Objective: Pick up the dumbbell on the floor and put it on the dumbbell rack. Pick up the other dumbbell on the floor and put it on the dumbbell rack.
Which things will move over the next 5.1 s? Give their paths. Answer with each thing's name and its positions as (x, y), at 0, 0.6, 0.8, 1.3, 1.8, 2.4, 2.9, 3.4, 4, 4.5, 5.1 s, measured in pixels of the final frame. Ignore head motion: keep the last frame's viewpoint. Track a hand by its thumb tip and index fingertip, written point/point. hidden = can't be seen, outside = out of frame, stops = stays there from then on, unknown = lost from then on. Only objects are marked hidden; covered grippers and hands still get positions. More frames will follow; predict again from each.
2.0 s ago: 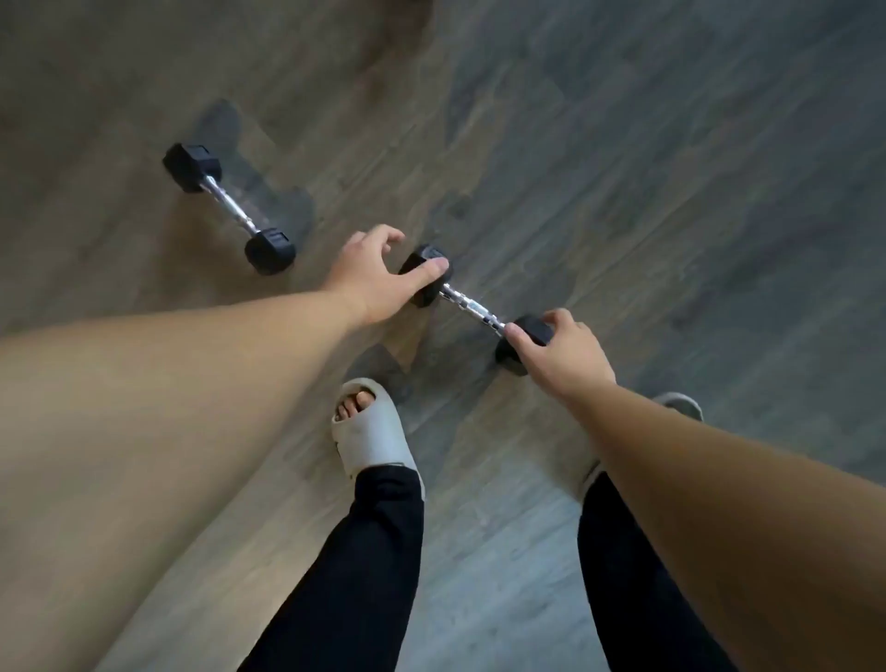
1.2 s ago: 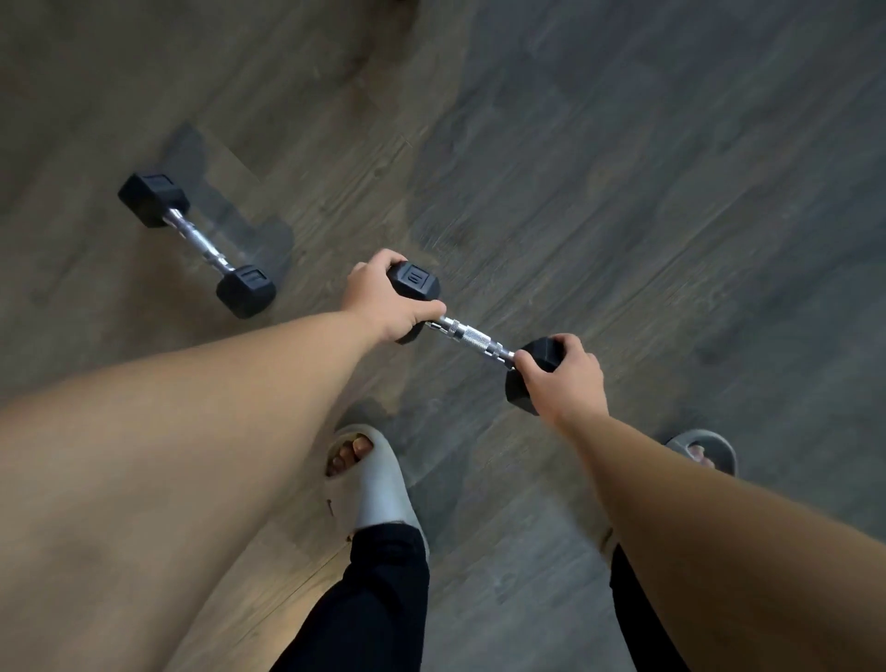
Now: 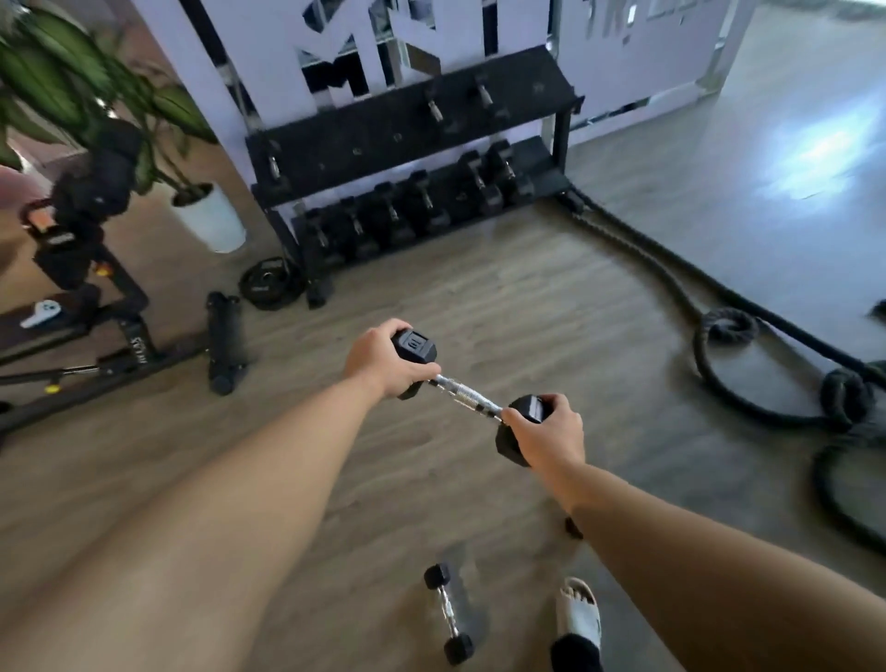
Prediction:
black hex dumbbell marked 10: (468, 396) (407, 218) (384, 170) (377, 116) (379, 90) (397, 111) (398, 128) stops
left hand: (439, 371)/(415, 340) (387, 196)/(367, 179) (367, 152)/(351, 137) (364, 95)/(352, 84) (371, 76)/(366, 63) (391, 99)/(394, 87) (391, 119)/(398, 106) (390, 102)/(394, 101) (426, 70)/(428, 73) (452, 87)/(458, 92) (486, 242)/(489, 244)
right hand: (507, 408)/(532, 402) (431, 225)/(450, 227) (405, 179)/(425, 183) (395, 121)/(410, 125) (392, 95)/(407, 103) (400, 122)/(415, 130) (396, 138)/(418, 141) (406, 122)/(423, 130) (445, 84)/(447, 94) (452, 128)/(447, 137) (466, 302)/(455, 314)

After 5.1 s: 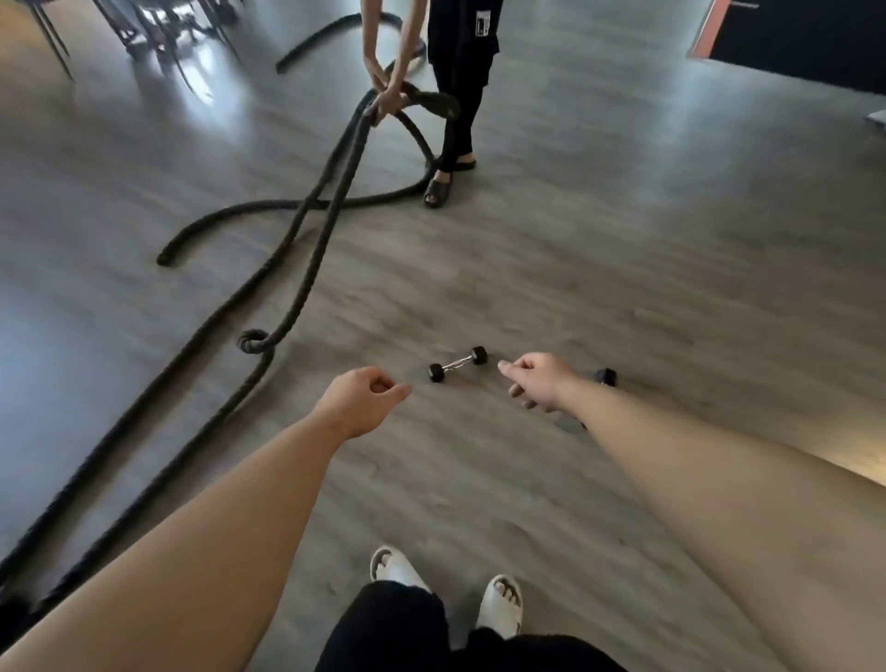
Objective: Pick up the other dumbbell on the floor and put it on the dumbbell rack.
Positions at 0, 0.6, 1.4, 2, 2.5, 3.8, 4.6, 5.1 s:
small black hex dumbbell: (458, 364) (458, 364) (458, 361) (448, 348) (409, 299) outside outside outside
left hand: (412, 377)/(399, 389) (437, 285)/(430, 298) (445, 353)/(423, 366) (431, 341)/(417, 346) (384, 291)/(366, 295) outside unknown
right hand: (500, 360)/(510, 377) (485, 277)/(493, 290) (468, 342)/(479, 341) (459, 332)/(469, 330) (422, 277)/(442, 275) outside outside outside

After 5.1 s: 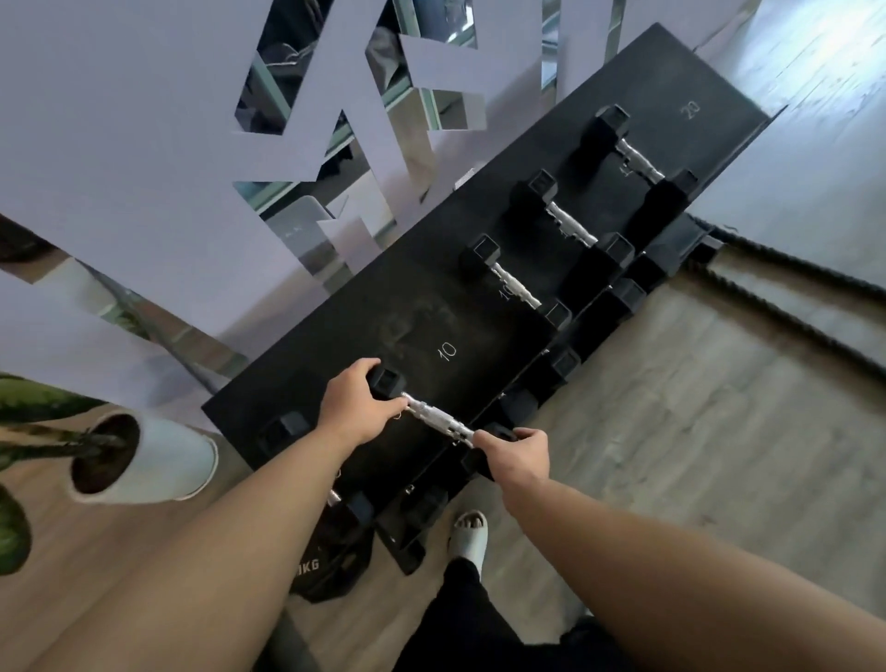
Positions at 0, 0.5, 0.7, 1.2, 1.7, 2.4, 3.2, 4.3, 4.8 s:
small black hex dumbbell: (438, 418) (395, 400) (392, 406) (391, 413) (391, 413) (391, 413) (391, 413) (391, 413) hidden
black hex dumbbell marked 10: (330, 492) (330, 492) (330, 492) (330, 492) (330, 492) (325, 450) (433, 346) (443, 346) (443, 346)
left hand: (407, 402)/(378, 364) (369, 379)/(360, 339) (364, 387)/(357, 349) (364, 393)/(359, 355) (312, 438)/(311, 407) (296, 432)/(304, 391) (410, 327)/(407, 286) (429, 279)/(431, 267) (644, 254)/(636, 236)
right hand: (474, 431)/(511, 431) (414, 417)/(452, 425) (411, 422)/(447, 428) (412, 435)/(433, 434) (344, 464)/(374, 466) (343, 472)/(376, 458) (455, 367)/(484, 360) (520, 292)/(534, 297) (838, 305)/(855, 323)

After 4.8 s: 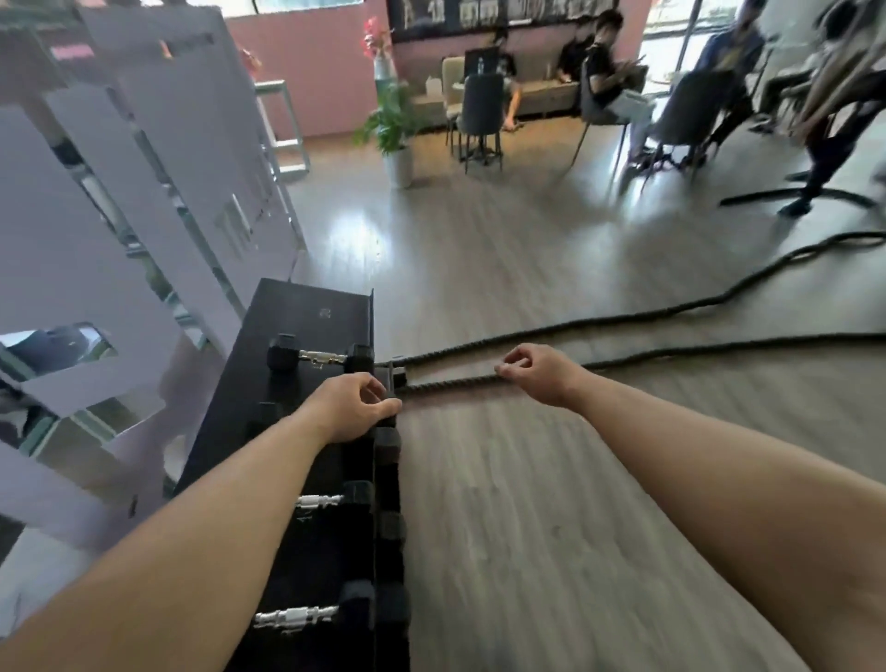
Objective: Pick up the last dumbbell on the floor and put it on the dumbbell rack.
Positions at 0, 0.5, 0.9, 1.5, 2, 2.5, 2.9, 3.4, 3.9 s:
left hand: (401, 404)/(385, 398) (756, 449)/(707, 439) outside outside outside outside outside outside outside
right hand: (493, 366)/(503, 367) outside outside outside outside outside outside outside outside

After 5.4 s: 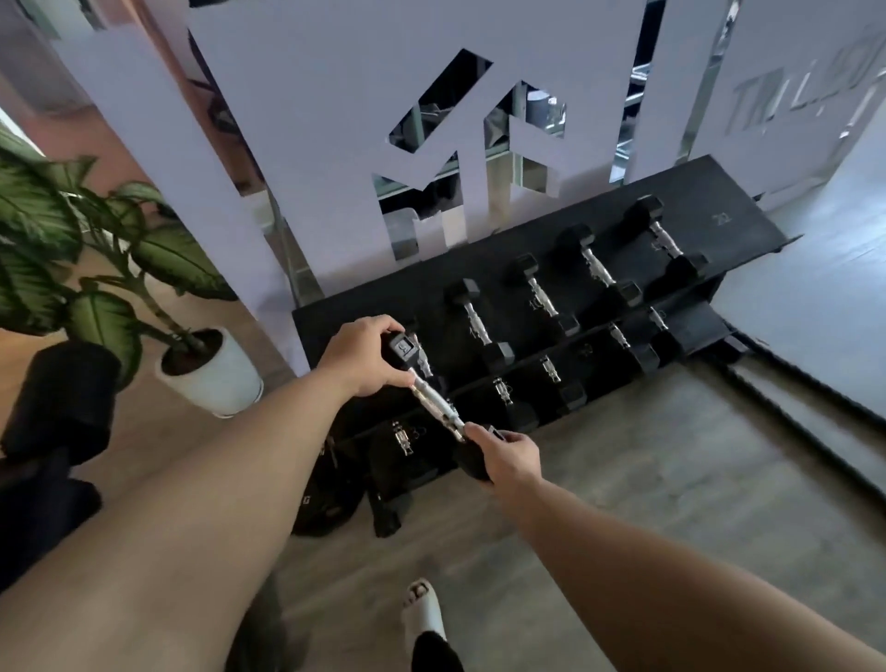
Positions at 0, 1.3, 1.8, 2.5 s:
small black hex dumbbell: (436, 403) (353, 374) (354, 377) (351, 364)
left hand: (416, 382)/(404, 334) (339, 360)/(348, 344) (335, 377)/(340, 344) (334, 366)/(338, 339)
right hand: (459, 424)/(479, 437) (359, 406)/(382, 407) (353, 417)/(383, 408) (368, 392)/(393, 378)

